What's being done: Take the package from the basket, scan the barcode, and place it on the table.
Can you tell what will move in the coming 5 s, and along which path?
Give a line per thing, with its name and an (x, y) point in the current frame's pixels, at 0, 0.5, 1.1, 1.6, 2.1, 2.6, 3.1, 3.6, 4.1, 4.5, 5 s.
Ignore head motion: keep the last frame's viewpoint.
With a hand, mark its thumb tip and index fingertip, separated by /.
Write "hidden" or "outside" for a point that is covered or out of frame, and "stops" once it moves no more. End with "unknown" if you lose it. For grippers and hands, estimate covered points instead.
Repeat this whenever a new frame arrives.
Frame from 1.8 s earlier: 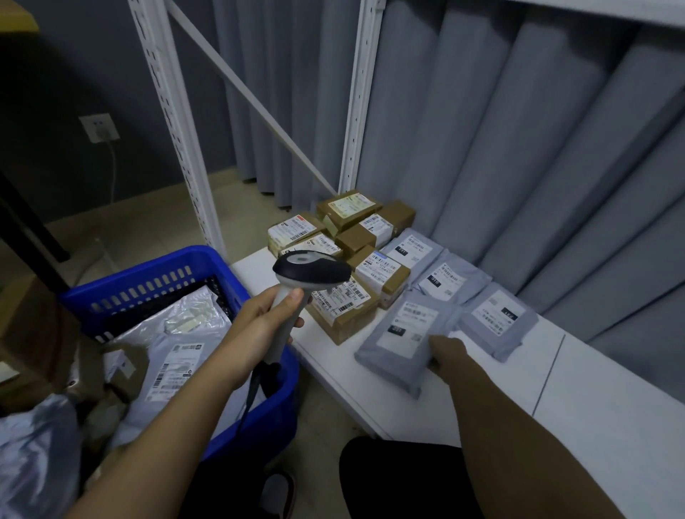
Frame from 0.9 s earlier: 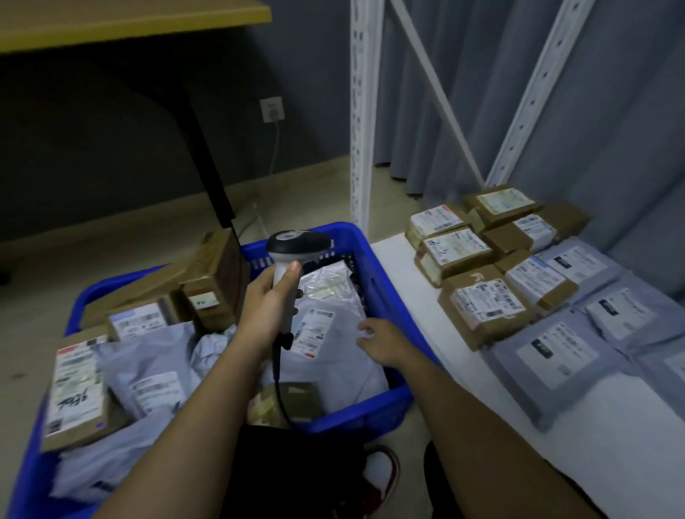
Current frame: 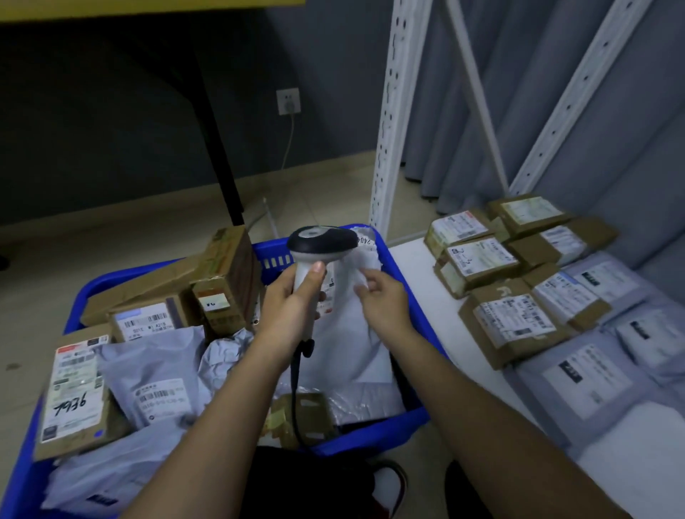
handheld barcode scanner: (318, 254) (383, 270) (409, 281) (400, 280) (378, 258) (409, 264) (468, 297) (493, 307) (489, 299) (504, 296) (682, 359)
large flat gray mailer bag: (345, 321) (443, 376) (469, 376) (454, 376) (422, 359) (482, 312) (517, 318) (519, 319) (525, 318) (531, 318) outside
left hand: (319, 259)/(329, 264) (387, 276)/(389, 282) (408, 287)/(408, 289) (402, 284)/(406, 287) (376, 264)/(384, 267) (408, 275)/(416, 278) (466, 304)/(474, 307) (501, 313)/(492, 319) (484, 305)/(496, 318) (509, 305)/(512, 310) (671, 373)/(681, 392)
right hand: (358, 284)/(356, 275) (488, 349)/(489, 321) (508, 327)/(500, 300) (452, 331)/(454, 303) (420, 288)/(422, 270) (571, 266)/(562, 269) (549, 348)/(561, 347) (545, 338)/(557, 338) (548, 340)/(560, 340) (555, 338)/(562, 337) outside

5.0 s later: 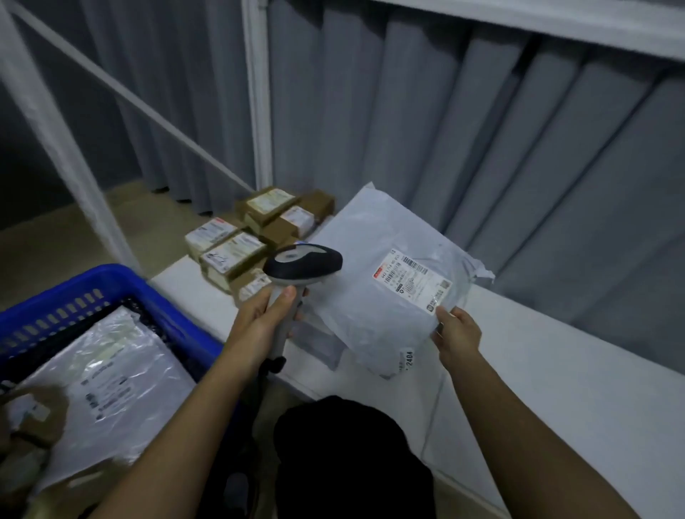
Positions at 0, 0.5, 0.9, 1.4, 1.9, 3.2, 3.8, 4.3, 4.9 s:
handheld barcode scanner: (296, 274) (388, 311) (383, 304) (371, 296) (172, 279) outside outside (95, 319) (143, 332)
large flat gray mailer bag: (387, 278) (514, 374) (498, 370) (500, 340) (430, 334) stops
cardboard box with red tape: outside outside outside outside outside outside (99, 291) (198, 337) (213, 343)
left hand: (294, 285)/(304, 294) (382, 317)/(392, 326) (378, 314)/(383, 318) (372, 302)/(374, 306) (171, 292)/(191, 291) outside outside (99, 317)/(124, 321) (143, 327)/(158, 336)
right hand: (435, 311)/(438, 308) (501, 426)/(490, 435) (452, 410)/(462, 394) (432, 361)/(429, 350) (240, 362)/(233, 331) outside (128, 304)/(147, 275) (220, 348)/(223, 332) (223, 362)/(231, 284)

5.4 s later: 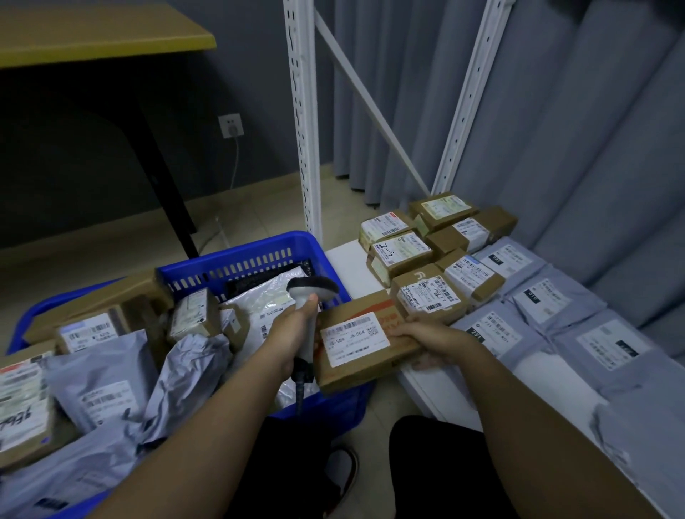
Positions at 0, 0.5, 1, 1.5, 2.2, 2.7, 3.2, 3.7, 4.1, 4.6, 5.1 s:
handheld barcode scanner: (310, 297) (323, 264) (340, 267) (343, 267) (339, 268) (363, 267) (463, 302) (457, 304) (430, 294) (240, 259) outside
cardboard box with red tape: (362, 340) (398, 255) (396, 255) (396, 258) (398, 259) (461, 248) (637, 432) (558, 421) (552, 402) (562, 442) hidden
left hand: (314, 292)/(319, 308) (320, 272)/(323, 273) (335, 277)/(347, 275) (338, 278)/(349, 281) (330, 280)/(344, 280) (355, 278)/(370, 281) (454, 308)/(464, 326) (448, 308)/(458, 320) (424, 303)/(431, 306) (240, 286)/(249, 301) outside
right hand: (386, 331)/(392, 331) (416, 287)/(423, 278) (414, 287)/(420, 278) (415, 289)/(421, 276) (418, 290)/(424, 277) (479, 286)/(481, 276) (629, 445)/(639, 466) (549, 466)/(574, 454) (536, 465)/(545, 441) (398, 360)/(390, 346) (106, 427)/(115, 421)

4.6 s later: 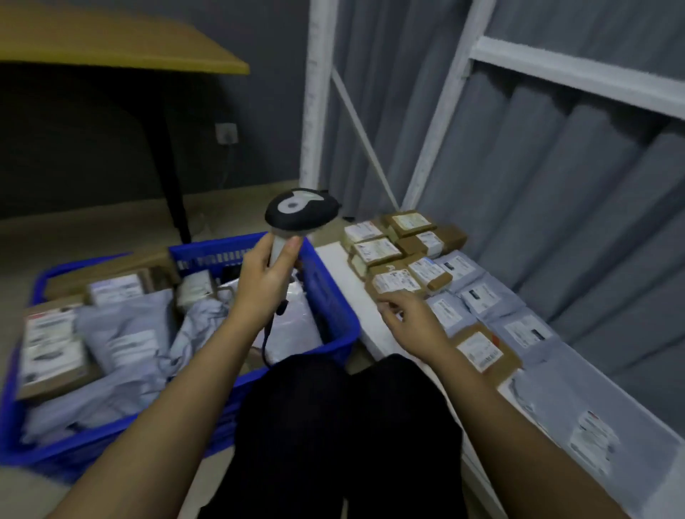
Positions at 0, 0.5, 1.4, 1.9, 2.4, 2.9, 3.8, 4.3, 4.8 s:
handheld barcode scanner: (298, 219) (22, 340) outside (41, 373) (65, 371) (65, 360) (68, 363) (79, 361) (136, 329)
gray mailer bag with white label: (94, 405) (94, 405) (110, 342) (148, 336) (167, 367) (133, 305) (143, 347) (144, 345) (189, 292)
left hand: (295, 236)/(300, 247) (20, 359)/(48, 363) outside/(30, 415) (46, 383)/(64, 384) (63, 385)/(80, 382) (54, 385)/(84, 389) (42, 381)/(67, 396) (56, 374)/(79, 393) (119, 354)/(142, 349)
right hand: (382, 309)/(375, 302) (153, 353)/(155, 353) (155, 298)/(153, 298) (211, 300)/(215, 305) (229, 364)/(243, 352) (210, 270)/(206, 273) (212, 303)/(207, 301) (213, 302)/(208, 299) (251, 268)/(248, 268)

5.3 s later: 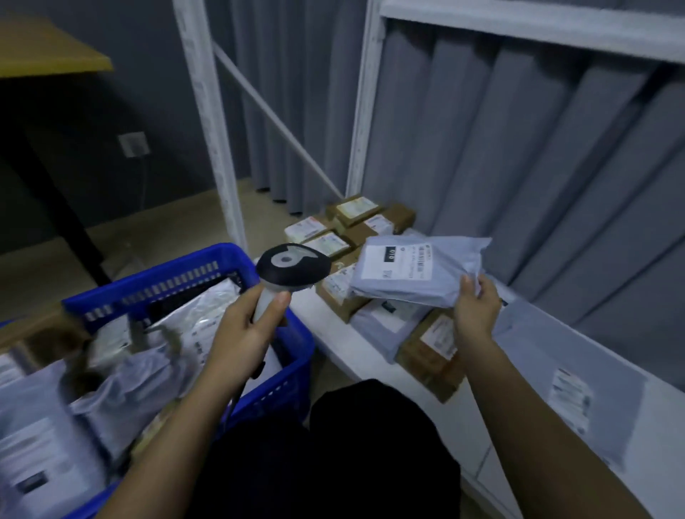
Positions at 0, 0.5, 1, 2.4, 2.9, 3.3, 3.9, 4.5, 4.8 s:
handheld barcode scanner: (289, 275) (339, 233) (186, 295) outside outside outside outside (282, 247) (338, 237)
gray mailer bag with white label: (415, 268) (434, 238) (421, 252) stops
gray mailer bag with white label: (41, 449) (41, 449) (41, 449) (15, 448) (62, 395) (80, 388) (120, 343) (445, 276) (465, 239)
left hand: (284, 287)/(291, 298) (337, 241)/(344, 246) (181, 315)/(201, 315) outside outside outside outside (282, 268)/(291, 274) (337, 251)/(343, 252)
right hand: (467, 275)/(464, 277) (462, 240)/(471, 244) (270, 292)/(268, 281) (19, 414)/(35, 379) (64, 355)/(77, 332) (72, 350)/(82, 334) (125, 319)/(128, 307) (475, 288)/(489, 294) (493, 249)/(495, 255)

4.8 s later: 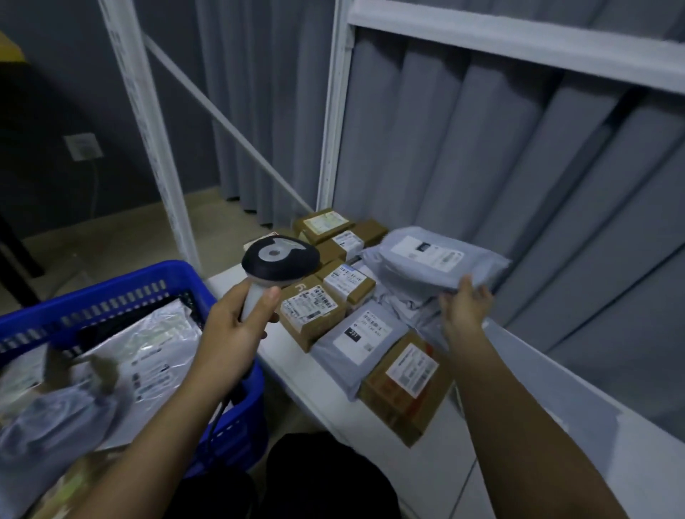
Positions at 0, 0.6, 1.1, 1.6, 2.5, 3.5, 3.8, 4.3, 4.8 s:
handheld barcode scanner: (276, 269) (108, 332) outside outside outside outside outside outside outside
gray mailer bag with white label: (437, 260) (388, 256) (388, 256) hidden hidden hidden hidden hidden hidden
crumpled gray mailer bag: (51, 441) (51, 441) (54, 446) (85, 453) outside outside outside (51, 414) (55, 416)
left hand: (274, 286)/(284, 286) (105, 355)/(121, 355) outside outside outside outside outside outside outside
right hand: (462, 277)/(464, 282) (216, 329)/(221, 307) outside (23, 445)/(25, 440) outside outside outside outside outside

